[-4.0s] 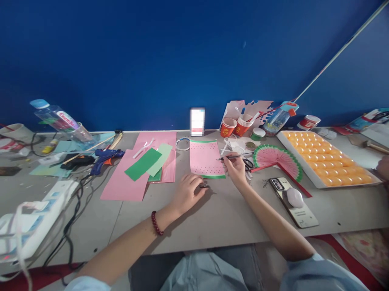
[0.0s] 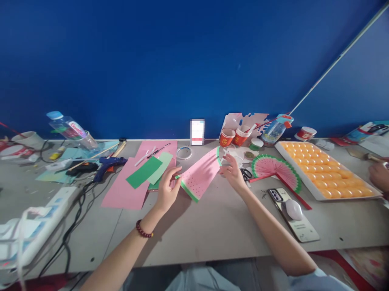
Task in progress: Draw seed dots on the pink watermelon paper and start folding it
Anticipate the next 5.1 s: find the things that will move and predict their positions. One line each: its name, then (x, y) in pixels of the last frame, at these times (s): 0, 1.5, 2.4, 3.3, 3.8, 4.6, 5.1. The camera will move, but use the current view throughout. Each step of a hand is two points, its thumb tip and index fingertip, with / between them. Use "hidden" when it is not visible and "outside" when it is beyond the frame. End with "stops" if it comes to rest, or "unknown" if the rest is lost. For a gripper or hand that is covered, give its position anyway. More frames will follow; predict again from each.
pink watermelon paper with green edges: (201, 174) (202, 204) (204, 215) (200, 225) (199, 219) (194, 220) (195, 224)
left hand: (180, 177)/(181, 169) (186, 210)/(193, 211) (207, 186)/(210, 186) (203, 186)/(206, 185) (202, 187)/(203, 175) (208, 188)/(209, 188) (207, 187)/(211, 189)
right hand: (221, 167)/(226, 153) (231, 194)/(229, 193) (235, 193)/(230, 192) (230, 190)/(227, 190) (225, 193)/(222, 192) (209, 187)/(211, 187) (208, 187)/(208, 184)

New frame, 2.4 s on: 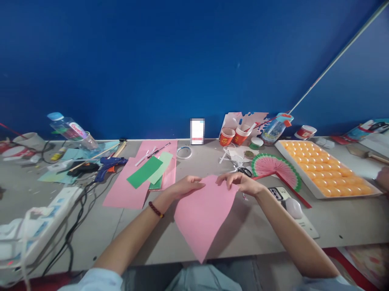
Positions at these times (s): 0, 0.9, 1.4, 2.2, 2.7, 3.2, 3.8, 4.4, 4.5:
pink watermelon paper with green edges: (204, 213) (201, 224) (200, 218) (194, 219) (195, 223) (194, 222) (191, 219) stops
left hand: (207, 186)/(210, 185) (203, 185)/(206, 185) (202, 187)/(204, 174) (208, 187)/(210, 187) (207, 186)/(211, 189) (207, 187)/(208, 185) (205, 185)/(204, 182) stops
right hand: (235, 191)/(230, 191) (230, 189)/(227, 189) (225, 192)/(222, 191) (209, 186)/(211, 186) (208, 186)/(208, 184) (210, 185)/(208, 184) (211, 184)/(206, 182) stops

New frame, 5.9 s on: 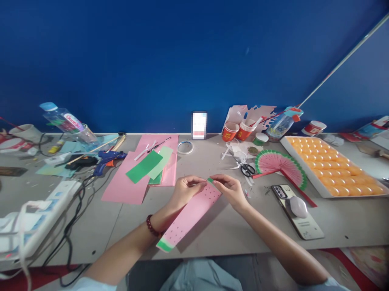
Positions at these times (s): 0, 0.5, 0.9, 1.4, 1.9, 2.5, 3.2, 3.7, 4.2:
pink watermelon paper with green edges: (189, 214) (196, 209) (215, 179) (220, 172) (220, 172) (219, 173) (212, 174) (208, 175) (207, 175)
left hand: (207, 184)/(205, 183) (210, 196)/(210, 177) (200, 185)/(201, 174) (197, 175)/(194, 170) (196, 174)/(193, 170) (194, 170)/(193, 168) (189, 169)/(189, 170) (184, 172)/(187, 173) (183, 174)/(187, 174)
right hand: (213, 181)/(210, 179) (218, 176)/(218, 178) (239, 164)/(238, 165) (248, 160)/(247, 162) (249, 160)/(248, 162) (247, 161)/(246, 162) (234, 164)/(234, 166) (228, 165)/(227, 166) (227, 166)/(226, 166)

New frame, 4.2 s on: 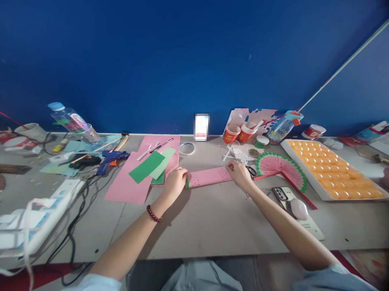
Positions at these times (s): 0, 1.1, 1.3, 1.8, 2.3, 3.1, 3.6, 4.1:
left hand: (185, 174)/(189, 175) (187, 174)/(188, 180) (188, 174)/(189, 179) (189, 171)/(191, 168) (220, 188)/(216, 175) (230, 199)/(216, 178) (233, 209)/(223, 182) (231, 208)/(223, 181)

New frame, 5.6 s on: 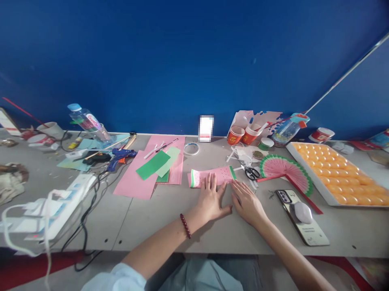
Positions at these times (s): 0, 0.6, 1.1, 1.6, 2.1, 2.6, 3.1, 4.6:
left hand: (232, 209)/(226, 181) (232, 207)/(225, 182) (230, 207)/(226, 181) (227, 205)/(216, 178) (219, 204)/(211, 180) (220, 204)/(212, 179) (205, 198)/(205, 189) (201, 202)/(204, 190)
right hand: (234, 195)/(229, 182) (232, 195)/(230, 182) (231, 196)/(226, 184) (230, 196)/(226, 183) (230, 196)/(226, 184) (230, 195)/(226, 184) (230, 195)/(225, 185) (214, 200)/(212, 186)

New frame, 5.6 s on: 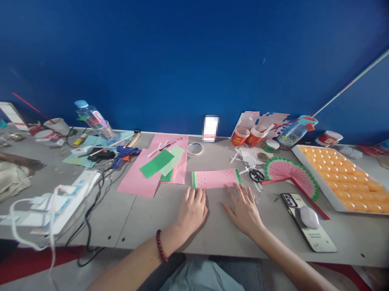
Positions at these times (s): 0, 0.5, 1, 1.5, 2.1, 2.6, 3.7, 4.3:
left hand: (203, 203)/(206, 191) (194, 182)/(196, 171) (193, 172)/(197, 171) (186, 192)/(196, 188) (197, 190)/(201, 187) (203, 185)/(201, 189) (218, 183)/(219, 182) (229, 186)/(226, 190)
right hand: (225, 201)/(226, 187) (242, 181)/(241, 173) (241, 172)/(240, 172) (241, 189)/(234, 188) (238, 185)/(235, 185) (236, 181)/(234, 182) (236, 180)/(233, 181) (235, 182)/(234, 184)

